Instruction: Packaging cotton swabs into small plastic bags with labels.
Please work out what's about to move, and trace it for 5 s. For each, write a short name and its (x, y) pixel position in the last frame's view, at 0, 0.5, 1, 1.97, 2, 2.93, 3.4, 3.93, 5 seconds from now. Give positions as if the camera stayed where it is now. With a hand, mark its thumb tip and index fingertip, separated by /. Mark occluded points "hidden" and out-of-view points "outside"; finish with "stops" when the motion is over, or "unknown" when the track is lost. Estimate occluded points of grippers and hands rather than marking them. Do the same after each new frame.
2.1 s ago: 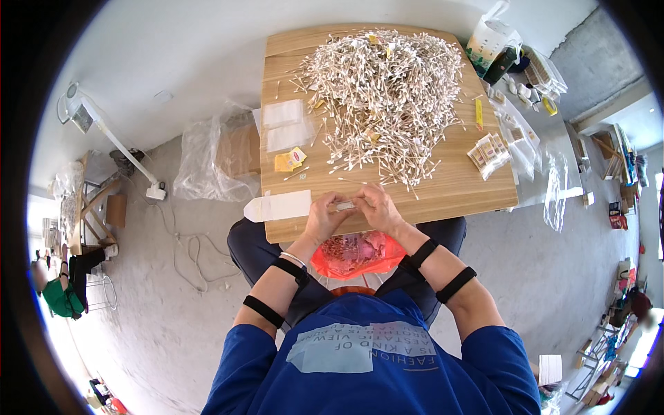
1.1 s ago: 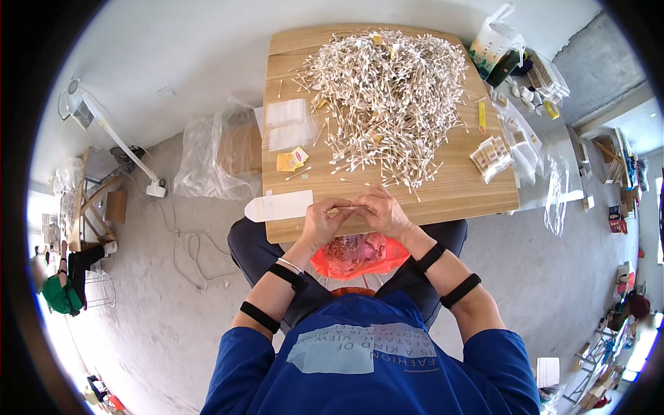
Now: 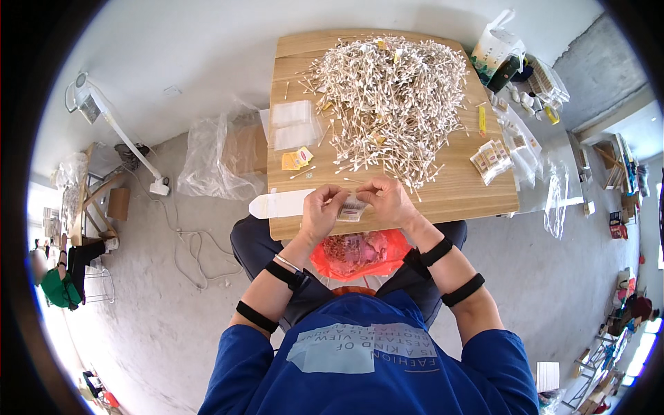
labeled clear packet of cotton swabs: (352, 209) (358, 226) (376, 227) (384, 239) (386, 239) (466, 162) (494, 173) (491, 165) (491, 165)
left hand: (342, 193)/(343, 193) (348, 191)/(350, 196) (373, 229)/(374, 199) (386, 266)/(397, 228) (384, 264)/(396, 228) (344, 216)/(343, 204) (342, 214)/(342, 208) (345, 216)/(345, 210) (274, 185)/(285, 180)
right hand: (359, 196)/(360, 193) (367, 191)/(367, 199) (372, 185)/(360, 190) (368, 200)/(353, 209) (367, 203)/(352, 210) (479, 165)/(473, 170) (501, 165)/(504, 167) (331, 155)/(325, 144) (297, 181)/(297, 173)

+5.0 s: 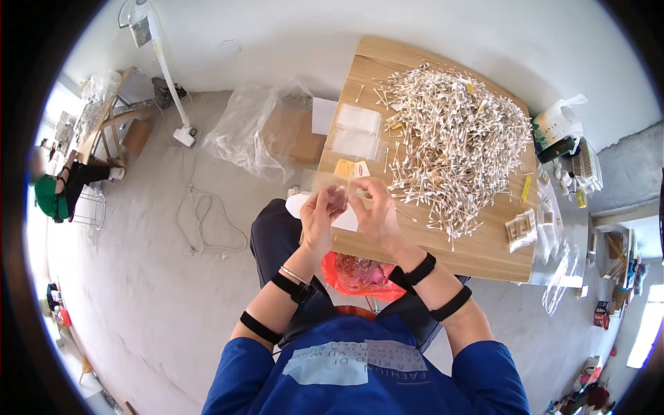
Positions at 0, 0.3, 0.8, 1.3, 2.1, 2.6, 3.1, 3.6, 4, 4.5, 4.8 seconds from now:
small empty clear plastic bag: (334, 193) (305, 206) (313, 205) (301, 201) (289, 201) (274, 195) (278, 200) (280, 203) (287, 205) stops
left hand: (323, 189)/(335, 187) (297, 199)/(310, 197) (317, 209)/(310, 207) (302, 206)/(303, 204) (293, 204)/(284, 205) (279, 202)/(274, 200) (291, 212)/(281, 210) (295, 210)/(287, 212) (297, 210)/(295, 208) (297, 213)/(295, 212) (294, 210)/(292, 206)
right hand: (351, 196)/(353, 187) (329, 198)/(324, 202) (309, 198)/(313, 203) (307, 206)/(314, 208) (306, 204)/(308, 203) (287, 190)/(286, 189) (297, 194)/(296, 194) (302, 187)/(294, 175) (304, 192)/(295, 180) (304, 191)/(295, 186) (300, 195)/(291, 188)

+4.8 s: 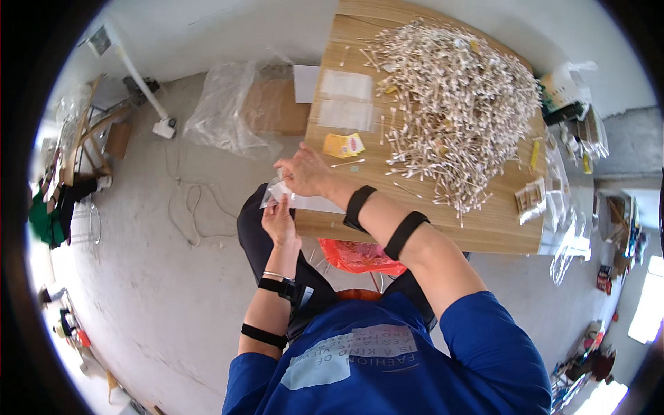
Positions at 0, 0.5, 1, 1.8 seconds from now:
left hand: (286, 194)/(283, 189) (321, 207)/(302, 188) (372, 208)/(376, 194) (358, 200)/(361, 188)
right hand: (290, 177)/(280, 170) (384, 189)/(379, 175) (389, 204)/(387, 197) (399, 202)/(404, 187)

